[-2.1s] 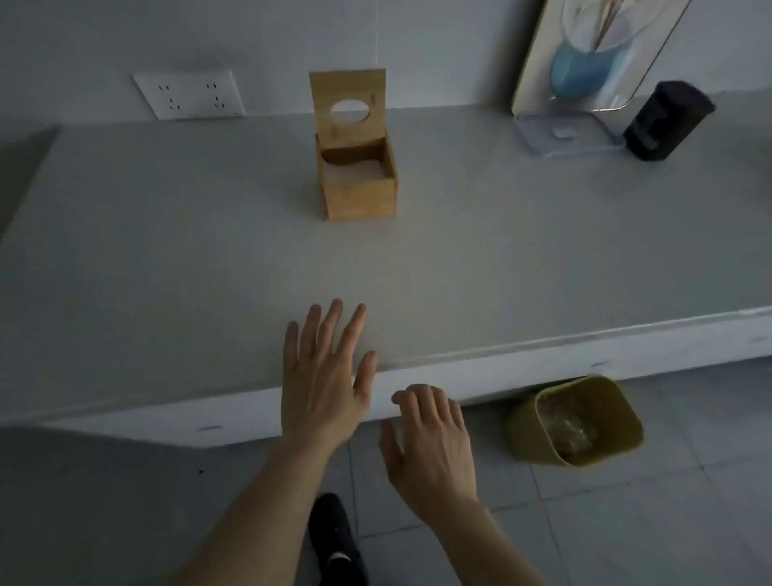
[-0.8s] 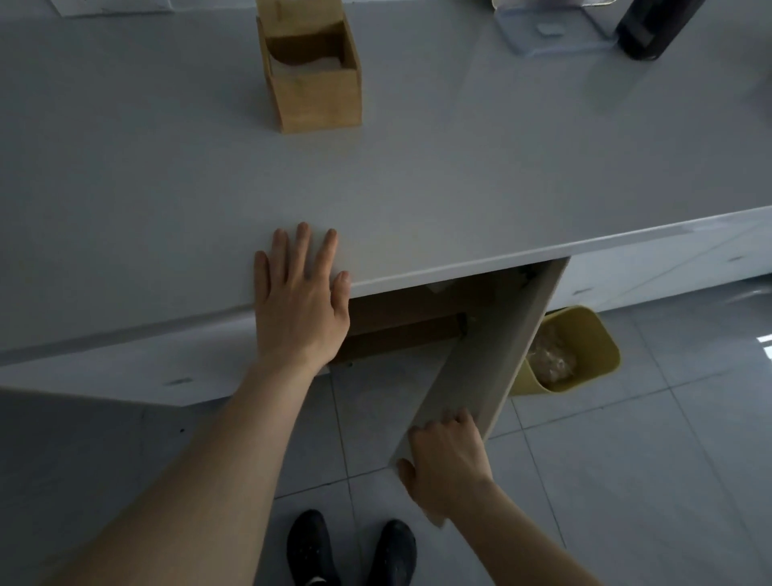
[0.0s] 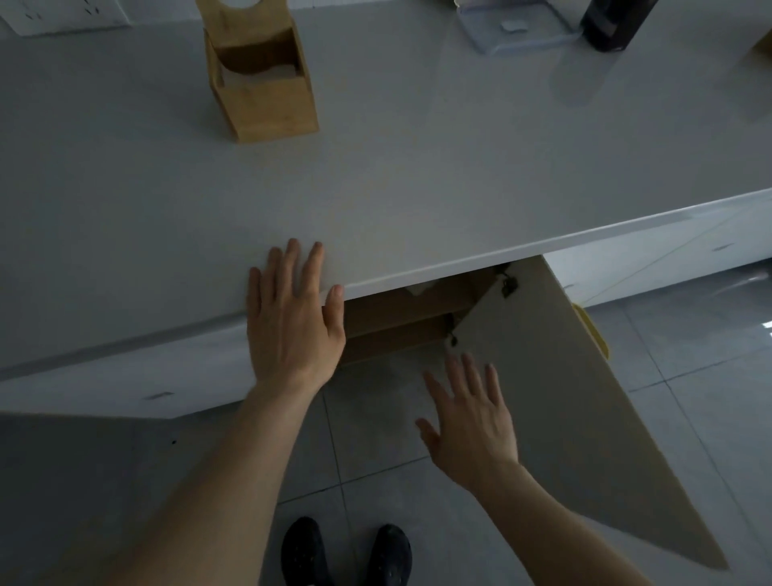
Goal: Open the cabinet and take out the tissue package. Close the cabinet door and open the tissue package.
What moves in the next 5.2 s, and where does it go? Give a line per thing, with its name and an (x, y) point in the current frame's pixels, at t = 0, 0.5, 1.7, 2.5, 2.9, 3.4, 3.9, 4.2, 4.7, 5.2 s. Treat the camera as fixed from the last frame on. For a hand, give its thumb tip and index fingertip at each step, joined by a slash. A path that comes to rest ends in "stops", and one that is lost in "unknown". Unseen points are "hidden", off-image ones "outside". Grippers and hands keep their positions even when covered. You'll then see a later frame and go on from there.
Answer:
white cabinet door: (567, 405) (567, 405) (567, 405) (567, 405) (567, 405) (567, 405) (657, 418) (610, 417) (529, 405) (465, 348)
clear plastic bag: hidden hidden (410, 281) (400, 299) (404, 327) (400, 364) (347, 362) (390, 373) (352, 360) (286, 357)
stack of white tissues: hidden hidden (413, 277) (411, 302) (410, 328) (413, 363) (351, 388) (410, 377) (368, 361) (301, 369)
left hand: (334, 283)/(312, 247) (362, 382)/(351, 346) (399, 295)/(395, 270) (395, 313)/(396, 313) (379, 323)/(370, 310) (356, 343)/(356, 356) (353, 312)/(353, 330) (360, 323)/(360, 343) (337, 302)/(338, 343) (265, 305)/(259, 315)
right hand: (414, 415)/(428, 361) (386, 371)/(407, 320) (425, 303)/(436, 282) (422, 311)/(428, 298) (435, 337)/(438, 316) (455, 372)/(459, 336) (577, 392)/(622, 356) (597, 439)/(651, 423) (479, 454)/(511, 447) (379, 348)/(387, 333)

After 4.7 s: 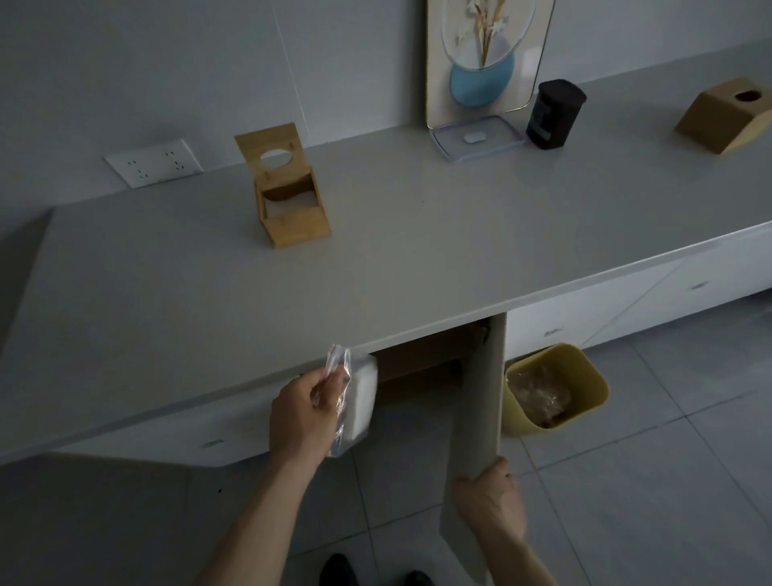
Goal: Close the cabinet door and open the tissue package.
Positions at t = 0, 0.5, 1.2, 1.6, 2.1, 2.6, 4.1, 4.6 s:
white cabinet door: (479, 429) (423, 390) (356, 379) (356, 379) hidden hidden hidden hidden
clear plastic bag: (351, 401) (311, 401) (273, 294) (250, 239) (242, 213) (270, 186) (249, 145) (250, 149)
stack of white tissues: (361, 401) (318, 408) (266, 312) (230, 245) (223, 210) (269, 179) (207, 120) (196, 119)
left hand: (339, 364)/(342, 391) (295, 368)/(292, 375) (257, 257)/(266, 257) (227, 200)/(226, 198) (222, 186)/(216, 179) (236, 149)/(202, 147) (160, 105)/(162, 127) (172, 108)/(181, 116)
right hand: (459, 475)/(488, 471) (373, 393)/(382, 382) (267, 266)/(272, 273) (239, 205)/(231, 211) (235, 173)/(234, 183) (267, 137)/(260, 139) (248, 101)/(230, 64) (273, 107)/(277, 108)

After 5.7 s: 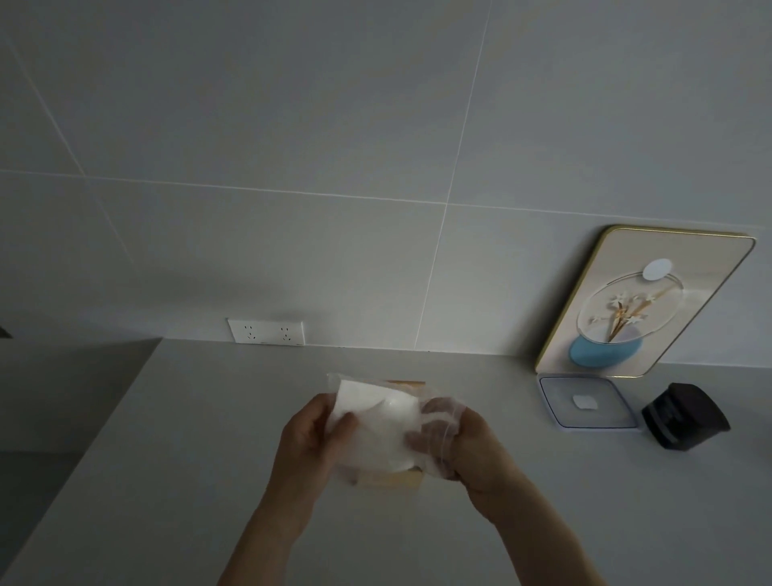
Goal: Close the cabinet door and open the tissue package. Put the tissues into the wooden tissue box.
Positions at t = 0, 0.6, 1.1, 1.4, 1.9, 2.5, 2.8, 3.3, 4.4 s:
clear plastic bag: (392, 429) (314, 459) (270, 499) (245, 517) stops
stack of white tissues: (376, 426) (423, 441) (383, 465) (373, 462) (391, 446) (403, 441) (395, 444) (392, 437) (392, 438)
left hand: (354, 419)/(360, 409) (261, 462)/(259, 447) (251, 486)/(223, 499) (345, 442)/(336, 444) (358, 434)/(349, 430) (374, 415)/(355, 413) (376, 427)/(356, 420) (369, 442)/(366, 425) (388, 470)/(390, 462)
right hand: (399, 444)/(411, 419) (442, 449)/(441, 423) (408, 475)/(400, 450) (396, 477)/(391, 448) (417, 459)/(406, 433) (422, 437)/(415, 426) (414, 441)/(415, 425) (414, 439)/(419, 421) (403, 458)/(406, 452)

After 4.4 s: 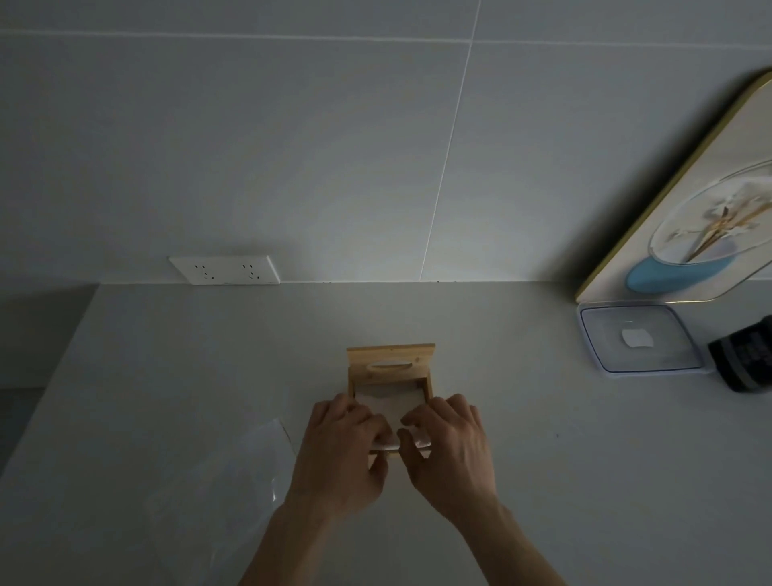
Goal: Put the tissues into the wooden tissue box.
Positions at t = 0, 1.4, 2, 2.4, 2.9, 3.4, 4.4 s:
stack of white tissues: (391, 414) (389, 399) stops
left hand: (386, 458)/(388, 445) (378, 416)/(370, 392) (364, 416)/(370, 404) (369, 413)/(371, 387) (361, 422)/(365, 411) (361, 423)/(367, 402) (379, 441)/(372, 423)
right hand: (405, 439)/(410, 432) (391, 415)/(401, 424) (397, 419)/(401, 417) (393, 419)/(401, 398) (398, 421)/(406, 404) (399, 412)/(401, 382) (384, 440)/(386, 403)

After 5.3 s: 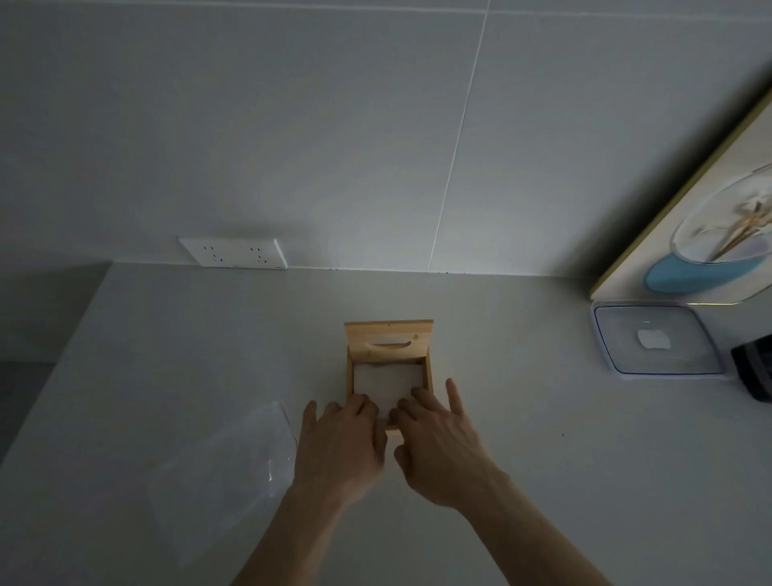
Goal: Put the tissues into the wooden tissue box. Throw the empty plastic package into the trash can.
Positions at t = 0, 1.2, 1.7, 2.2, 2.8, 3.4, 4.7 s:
clear plastic bag: (223, 481) (252, 486) (224, 459) (206, 436) (245, 417) (286, 461) outside
stack of white tissues: (388, 387) (353, 419) (353, 419) (353, 419) (353, 419) (353, 419) hidden
left hand: (379, 415)/(377, 412) (210, 478)/(216, 470) (189, 434)/(198, 424) (134, 373)/(152, 392) (177, 436)/(188, 449) (232, 471)/(196, 507) outside
right hand: (398, 443)/(391, 414) (245, 528)/(248, 532) (245, 467)/(254, 466) (288, 403)/(239, 443) (272, 459)/(259, 473) (321, 511)/(332, 510) outside

